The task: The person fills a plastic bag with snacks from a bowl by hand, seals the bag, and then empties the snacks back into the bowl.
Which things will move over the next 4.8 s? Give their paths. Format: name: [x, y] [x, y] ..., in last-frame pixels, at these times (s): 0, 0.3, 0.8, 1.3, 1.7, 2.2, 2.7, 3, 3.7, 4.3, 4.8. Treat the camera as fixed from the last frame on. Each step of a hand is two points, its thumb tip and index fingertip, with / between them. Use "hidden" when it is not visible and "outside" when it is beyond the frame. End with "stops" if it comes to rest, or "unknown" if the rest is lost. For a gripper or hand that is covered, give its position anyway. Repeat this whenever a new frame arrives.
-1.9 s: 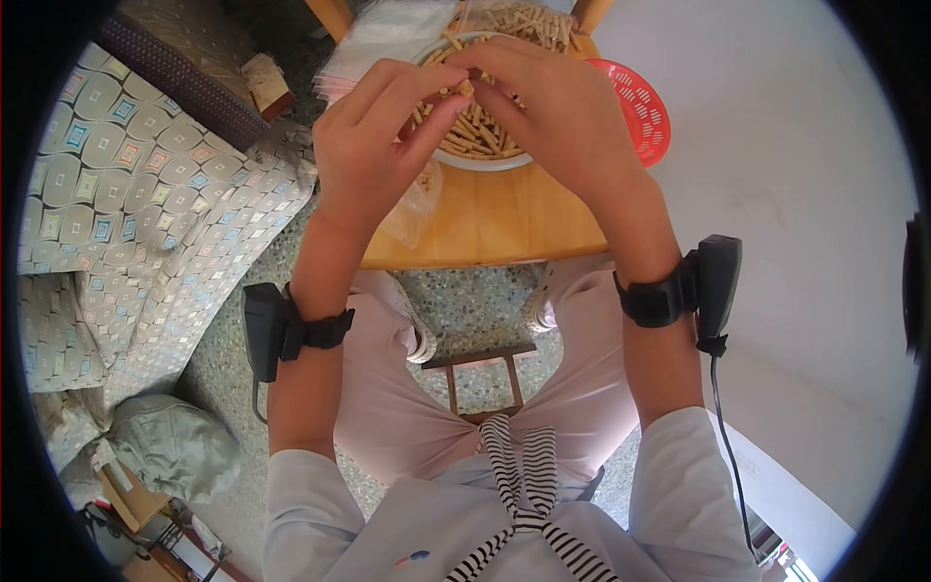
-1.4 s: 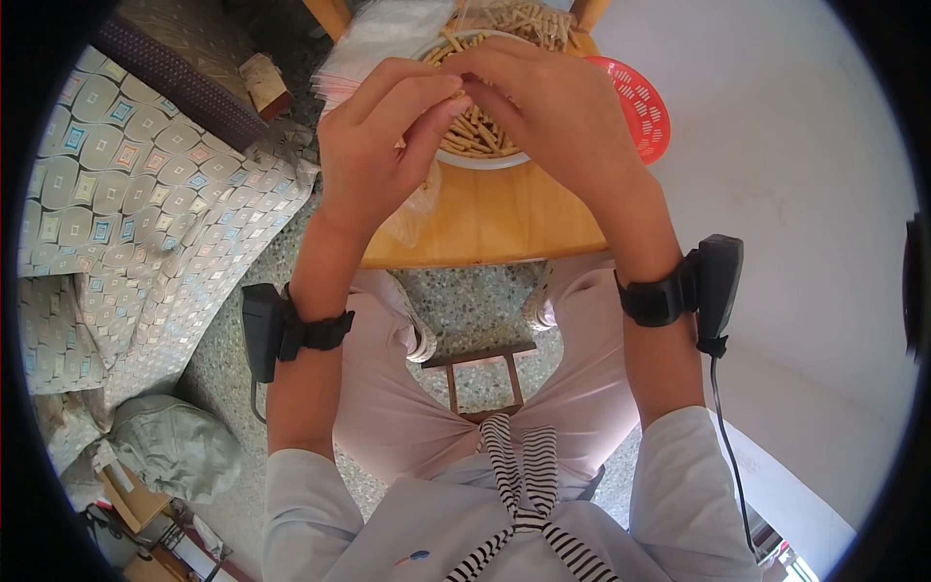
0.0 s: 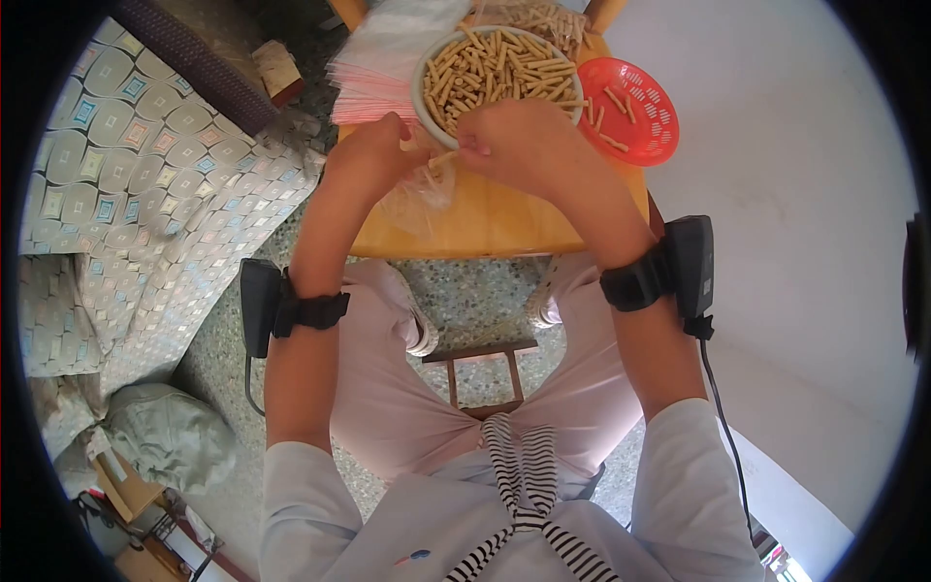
clear plastic zip bag: [419, 186] [411, 179] [365, 149] [408, 138] [409, 154] [425, 211] [425, 211] [425, 211] [425, 211] [425, 211] [434, 178]
tan snack stick: hidden hidden hidden hidden hidden hidden hidden [477, 85] [477, 67] [458, 71] [451, 115]
left hand: [424, 159]/[400, 140] [420, 143]/[409, 128] [357, 74]/[364, 45] [377, 105]/[386, 80] [384, 112]/[379, 115] [429, 109]/[406, 115] [446, 117]/[434, 107] [472, 124]/[464, 94] [460, 88]/[457, 66] [459, 83]/[456, 66] [448, 89]/[445, 80]
right hand: [468, 152]/[479, 144] [459, 157]/[468, 151] [435, 154]/[440, 131] [468, 130]/[463, 117] [487, 113]/[474, 97] [535, 139]/[518, 134] [522, 137]/[515, 130] [488, 92]/[486, 80] [511, 68]/[508, 50] [468, 114]/[472, 97] [455, 151]/[457, 138]

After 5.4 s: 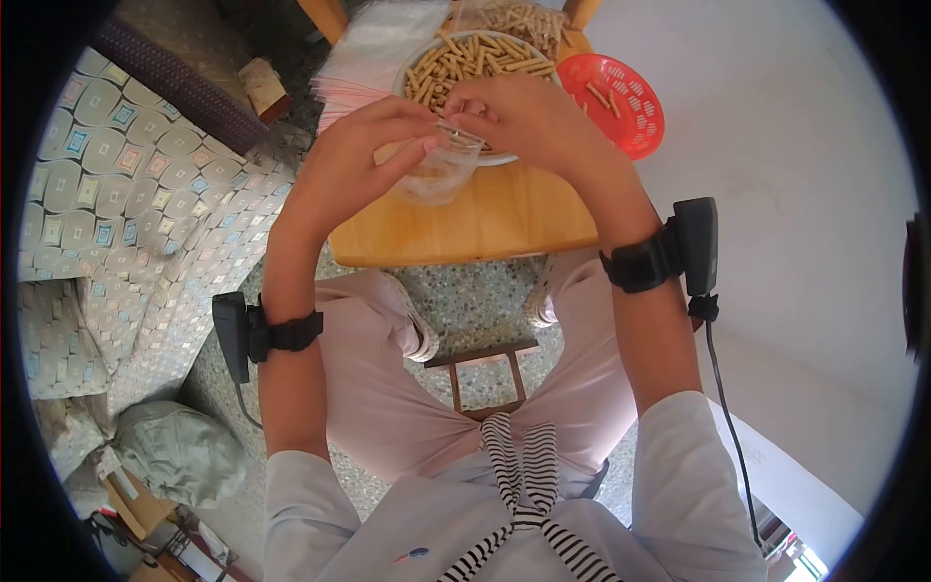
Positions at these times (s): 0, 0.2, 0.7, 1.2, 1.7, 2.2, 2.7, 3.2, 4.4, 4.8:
clear plastic zip bag: [433, 164] [426, 225] [426, 225] [426, 225] [426, 225] [426, 225] [426, 225] [426, 225] [422, 192] [440, 167]
tan snack stick: hidden hidden hidden [493, 92] [462, 93] [465, 92] [433, 75] [423, 87] [393, 87] hidden
left hand: [425, 159]/[434, 142] [447, 155]/[458, 136] [440, 146]/[451, 133] [446, 137]/[449, 113] [465, 112]/[460, 85] [454, 103]/[453, 91] [434, 88]/[423, 73] [419, 97]/[415, 77] [375, 78]/[365, 71] [436, 150]/[434, 134]
right hand: [462, 123]/[463, 115] [501, 96]/[483, 79] [533, 101]/[516, 73] [512, 96]/[508, 90] [473, 88]/[475, 76] [453, 89]/[450, 75] [439, 83]/[444, 65] [435, 100]/[436, 82] [426, 177]/[430, 163] [448, 121]/[452, 108]

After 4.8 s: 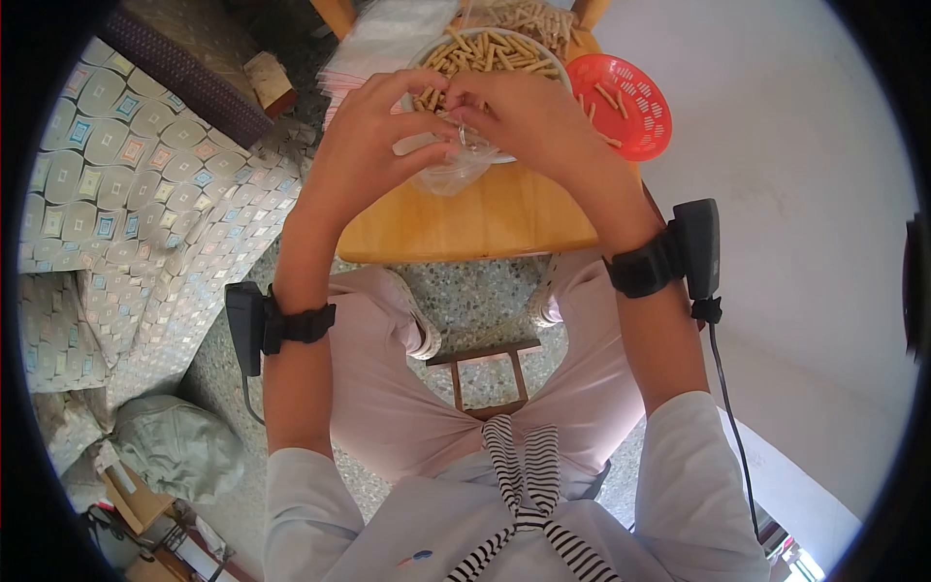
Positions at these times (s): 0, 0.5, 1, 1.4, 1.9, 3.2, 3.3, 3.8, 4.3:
clear plastic zip bag: [449, 163] [453, 151] [471, 189] [439, 210] [439, 210] [433, 214] [435, 200] [467, 156] [443, 145]
tan snack stick: hidden hidden hidden hidden [435, 91] [410, 60] [418, 66] [463, 124] hidden
left hand: [446, 146]/[444, 130] [427, 138]/[444, 125] [471, 181]/[469, 172] [459, 129]/[453, 121] [444, 108]/[435, 88] [412, 75]/[402, 60] [419, 81]/[410, 64] [450, 133]/[456, 116] [410, 118]/[431, 105]
right hand: [458, 117]/[462, 105] [491, 103]/[479, 93] [509, 129]/[492, 117] [473, 92]/[473, 78] [437, 112]/[442, 92] [432, 217]/[429, 194] [430, 187]/[429, 177] [464, 111]/[469, 108] [442, 105]/[442, 96]

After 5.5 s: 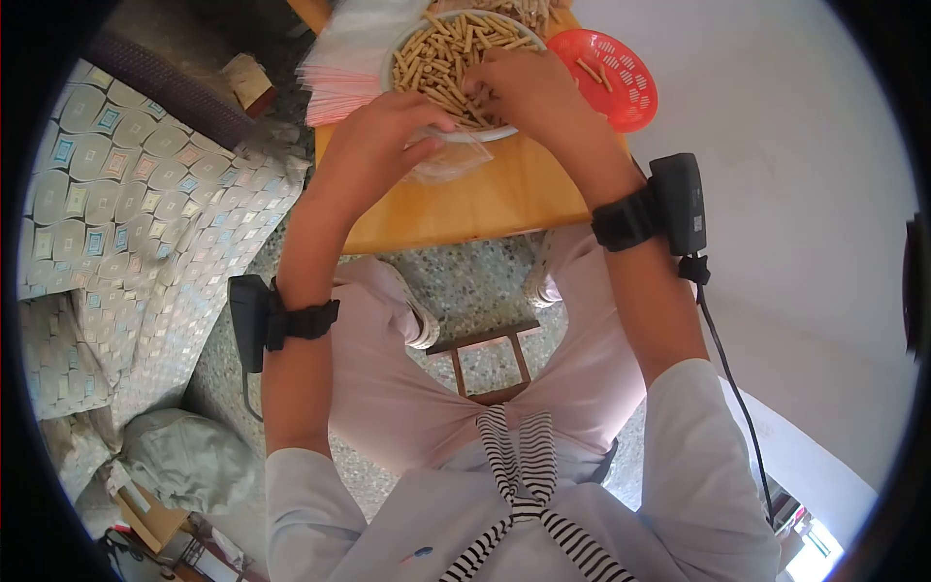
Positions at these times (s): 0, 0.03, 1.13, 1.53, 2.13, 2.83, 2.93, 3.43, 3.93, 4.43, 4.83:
clear plastic zip bag: [448, 157] [448, 157] [428, 145] [432, 144] [426, 139] [430, 140] [429, 140] [422, 129] [397, 116] [392, 148] [403, 125]
tan snack stick: hidden hidden [431, 85] [420, 110] [423, 83] [436, 76] [435, 74] [430, 75] hidden hidden hidden
left hand: [430, 146]/[443, 127] [428, 145]/[442, 128] [439, 102]/[426, 86] [429, 109]/[427, 87] [430, 97]/[421, 81] [440, 91]/[429, 81] [445, 88]/[432, 77] [420, 97]/[423, 73] [392, 70]/[398, 57] [393, 111]/[389, 102] [390, 87]/[391, 91]
right hand: [487, 105]/[476, 90] [486, 106]/[475, 90] [439, 88]/[434, 69] [431, 115]/[420, 96] [440, 89]/[435, 73] [441, 80]/[436, 68] [439, 77]/[435, 66] [449, 77]/[446, 58] [429, 115]/[422, 94] [428, 177]/[426, 171] [414, 112]/[433, 95]

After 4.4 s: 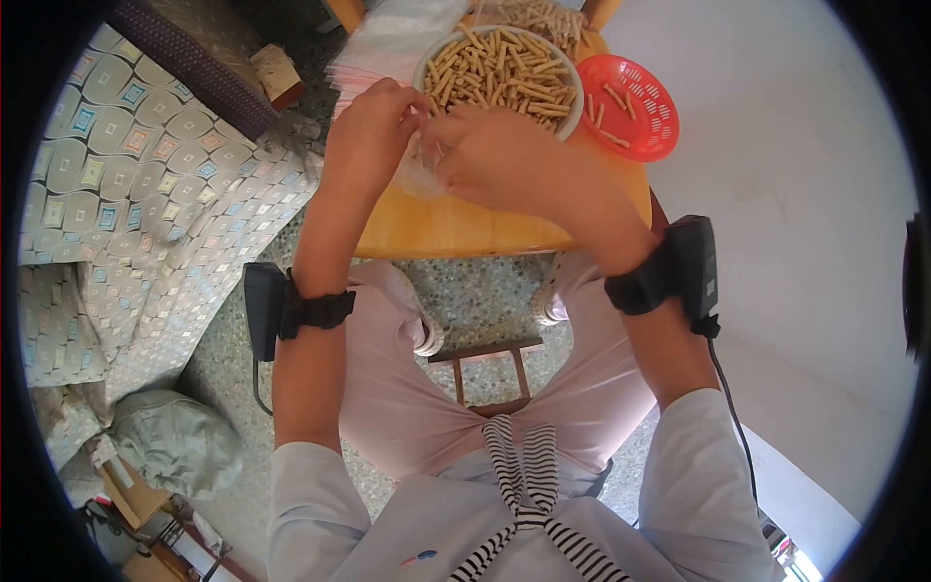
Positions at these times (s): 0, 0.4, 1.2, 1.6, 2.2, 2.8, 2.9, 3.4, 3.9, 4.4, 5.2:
clear plastic zip bag: [420, 157] [434, 136] [440, 117] [428, 123] [440, 96] [417, 105] [436, 112] [423, 110] [450, 111] [402, 131] [388, 118]
left hand: [421, 119]/[419, 110] [423, 96]/[422, 100] [435, 85]/[432, 72] [383, 59]/[399, 39] [425, 65]/[437, 62] [392, 49]/[431, 36] [408, 57]/[442, 53] [368, 53]/[400, 60] [416, 58]/[433, 48] [376, 92]/[371, 98] [337, 103]/[328, 111]
right hand: [452, 189]/[450, 183] [444, 123]/[464, 108] [477, 73]/[487, 69] [445, 115]/[464, 114] [479, 44]/[477, 27] [433, 71]/[433, 91] [437, 67]/[444, 100] [423, 86]/[435, 105] [450, 70]/[440, 59] [437, 99]/[419, 65] [446, 152]/[445, 100]

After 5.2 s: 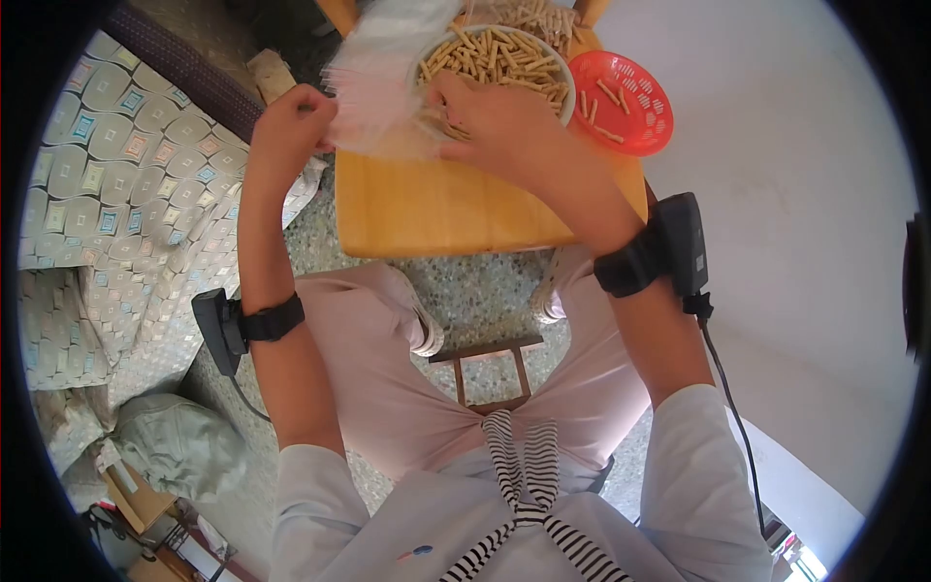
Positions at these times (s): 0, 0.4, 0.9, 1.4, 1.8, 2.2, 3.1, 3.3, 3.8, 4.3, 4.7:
clear plastic zip bag: [381, 119] [399, 140] [392, 169] [434, 172] [431, 180] [441, 183] [441, 183] [441, 183] [441, 183] [450, 186] [427, 162]
tan snack stick: hidden hidden hidden hidden hidden [443, 78] [437, 51] [445, 67] [437, 61] [483, 132] [450, 156]
left hand: [331, 105]/[323, 113] [363, 79]/[373, 85] [398, 106]/[396, 95] [438, 122]/[438, 94] [439, 135]/[408, 109] [451, 99]/[441, 66] [429, 69]/[429, 37] [439, 79]/[434, 61] [439, 76]/[428, 61] [459, 148]/[446, 119] [425, 114]/[433, 85]
right hand: [439, 151]/[438, 100] [423, 171]/[405, 120] [461, 150]/[448, 152] [495, 121]/[481, 104] [495, 137]/[491, 128] [457, 80]/[455, 70] [453, 87]/[459, 75] [461, 77]/[452, 55] [452, 67]/[445, 44] [493, 118]/[486, 108] [467, 159]/[458, 152]

